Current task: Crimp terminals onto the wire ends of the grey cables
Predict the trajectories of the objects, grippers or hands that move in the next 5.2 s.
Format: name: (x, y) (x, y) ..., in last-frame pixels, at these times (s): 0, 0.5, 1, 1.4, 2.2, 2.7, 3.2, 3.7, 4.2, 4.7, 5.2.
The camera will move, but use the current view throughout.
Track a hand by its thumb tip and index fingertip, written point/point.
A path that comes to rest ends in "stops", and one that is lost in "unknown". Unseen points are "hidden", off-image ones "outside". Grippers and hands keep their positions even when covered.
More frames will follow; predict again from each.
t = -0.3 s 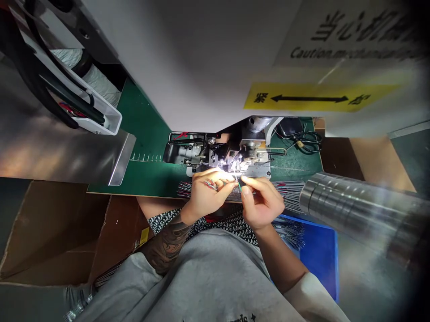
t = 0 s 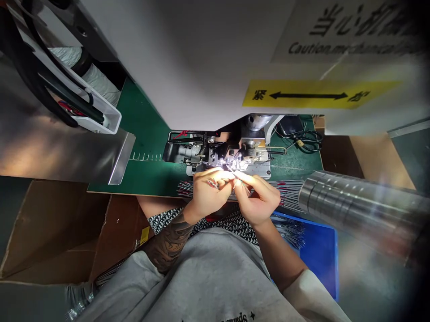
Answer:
bunch of short grey cables with coloured wire ends: (230, 182) (230, 180) (229, 180) (226, 182) (226, 185) (224, 190) (226, 186) (229, 184) stops
left hand: (231, 178)/(229, 185) (234, 175)/(226, 187) (234, 175)/(227, 186) (228, 180)/(226, 186) (233, 184)/(223, 192) (230, 189)/(227, 190) (228, 187)/(224, 184) (225, 186)/(219, 188) (231, 183)/(225, 183) (229, 184)/(227, 186) (231, 183)/(230, 187)
right hand: (237, 181)/(234, 176) (235, 175)/(234, 176) (235, 176)/(234, 175) (232, 182)/(229, 175) (233, 184)/(232, 181) (233, 191)/(233, 187) (230, 183)/(230, 184) (239, 179)/(240, 184) (232, 177)/(236, 176) (229, 174)/(231, 175) (228, 176)/(230, 177)

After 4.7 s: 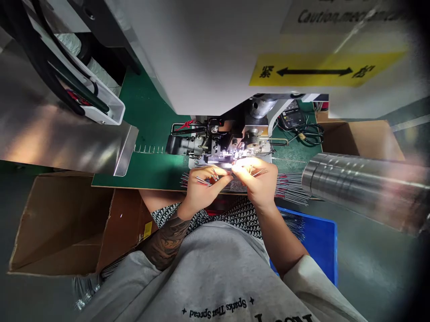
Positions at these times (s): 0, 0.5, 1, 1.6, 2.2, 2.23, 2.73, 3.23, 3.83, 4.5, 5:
left hand: (231, 176)/(229, 178) (234, 175)/(233, 178) (232, 179)/(230, 179) (234, 182)/(234, 184) (231, 172)/(235, 172) (231, 172)/(236, 172) (232, 170)/(234, 170) (232, 170)/(235, 170) (236, 174)/(233, 177) (235, 171)/(227, 181) (233, 172)/(233, 172)
right hand: (232, 166)/(234, 167) (231, 168)/(232, 169) (233, 168)/(236, 174) (235, 170)/(237, 175) (238, 162)/(241, 178) (238, 162)/(242, 180) (237, 159)/(247, 178) (237, 161)/(244, 179) (240, 162)/(246, 184) (237, 159)/(249, 179) (238, 162)/(247, 185)

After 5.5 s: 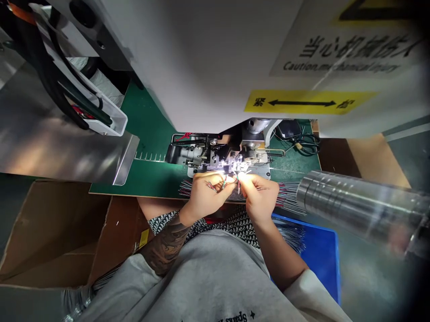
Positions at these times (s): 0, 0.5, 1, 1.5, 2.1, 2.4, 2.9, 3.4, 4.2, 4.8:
bunch of short grey cables with coloured wire ends: (232, 181) (231, 179) (230, 180) (232, 182) (230, 181) (231, 181) (226, 184) (228, 186) (225, 187) (228, 181)
left hand: (236, 182)/(227, 189) (232, 178)/(226, 188) (232, 181)/(228, 186) (233, 181)/(221, 191) (233, 178)/(221, 191) (234, 178)/(220, 191) (232, 182)/(218, 193) (230, 187)/(229, 188) (222, 184)/(216, 186) (225, 184)/(222, 188)
right hand: (239, 174)/(245, 196) (233, 169)/(244, 191) (236, 174)/(242, 195) (238, 186)/(238, 177) (237, 175)/(235, 173) (237, 173)/(236, 174) (232, 183)/(229, 178) (232, 189)/(236, 182) (241, 181)/(242, 184) (232, 177)/(231, 178)

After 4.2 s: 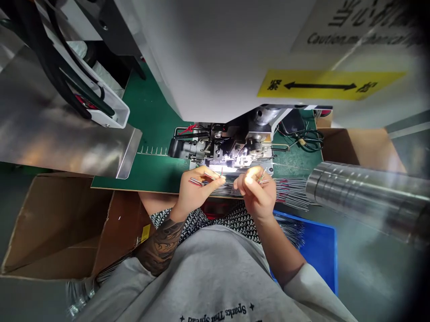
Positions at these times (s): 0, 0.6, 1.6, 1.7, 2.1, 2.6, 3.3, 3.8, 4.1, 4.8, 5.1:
left hand: (225, 179)/(219, 181) (228, 178)/(225, 183) (226, 178)/(227, 177) (226, 179)/(226, 179) (228, 181)/(229, 183) (231, 180)/(230, 180) (231, 180)/(224, 183) (227, 178)/(220, 183) (226, 178)/(224, 180) (224, 179)/(225, 180) (232, 181)/(228, 183)
right hand: (245, 176)/(246, 179) (235, 172)/(234, 172) (235, 172)/(235, 175) (236, 172)/(237, 175) (230, 177)/(233, 173) (236, 168)/(239, 175) (234, 174)/(233, 176) (238, 171)/(237, 171) (240, 170)/(238, 170) (240, 168)/(244, 180) (238, 171)/(236, 173)

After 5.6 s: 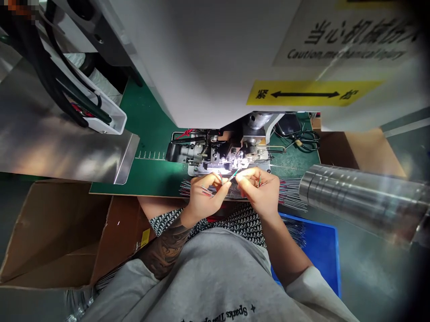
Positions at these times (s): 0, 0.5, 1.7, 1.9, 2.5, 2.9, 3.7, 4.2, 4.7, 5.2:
bunch of short grey cables with coloured wire ends: (232, 178) (236, 188) (236, 179) (236, 178) (237, 176) (235, 177) (238, 181) (236, 179) stops
left hand: (230, 183)/(227, 185) (235, 191)/(234, 195) (233, 181)/(236, 183) (234, 182)/(237, 185) (234, 180)/(232, 187) (232, 180)/(228, 188) (234, 181)/(232, 190) (237, 180)/(232, 177) (234, 177)/(232, 177) (231, 180)/(231, 179)
right hand: (235, 175)/(238, 181) (234, 181)/(237, 183) (239, 169)/(241, 185) (238, 167)/(242, 186) (236, 165)/(243, 183) (237, 168)/(241, 187) (239, 169)/(240, 185) (238, 168)/(242, 186) (237, 170)/(238, 186) (236, 166)/(244, 187)

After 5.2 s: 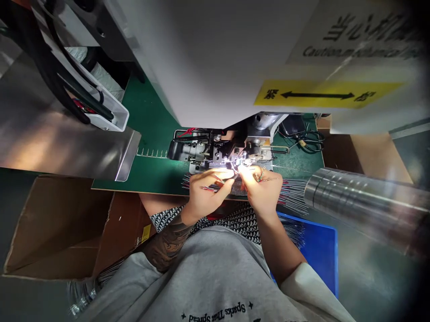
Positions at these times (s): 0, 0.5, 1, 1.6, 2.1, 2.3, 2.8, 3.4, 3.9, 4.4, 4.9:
left hand: (232, 180)/(233, 179) (237, 179)/(228, 191) (236, 178)/(227, 190) (238, 180)/(225, 192) (235, 179)/(227, 188) (235, 182)/(227, 189) (234, 182)/(228, 188) (237, 182)/(232, 191) (238, 176)/(228, 189) stops
right hand: (238, 165)/(245, 187) (238, 165)/(246, 187) (238, 164)/(246, 186) (245, 174)/(243, 195) (240, 172)/(237, 182) (239, 173)/(237, 177) (240, 172)/(239, 177) (240, 171)/(242, 188) (239, 164)/(246, 187) (237, 164)/(245, 186) (242, 174)/(246, 197)

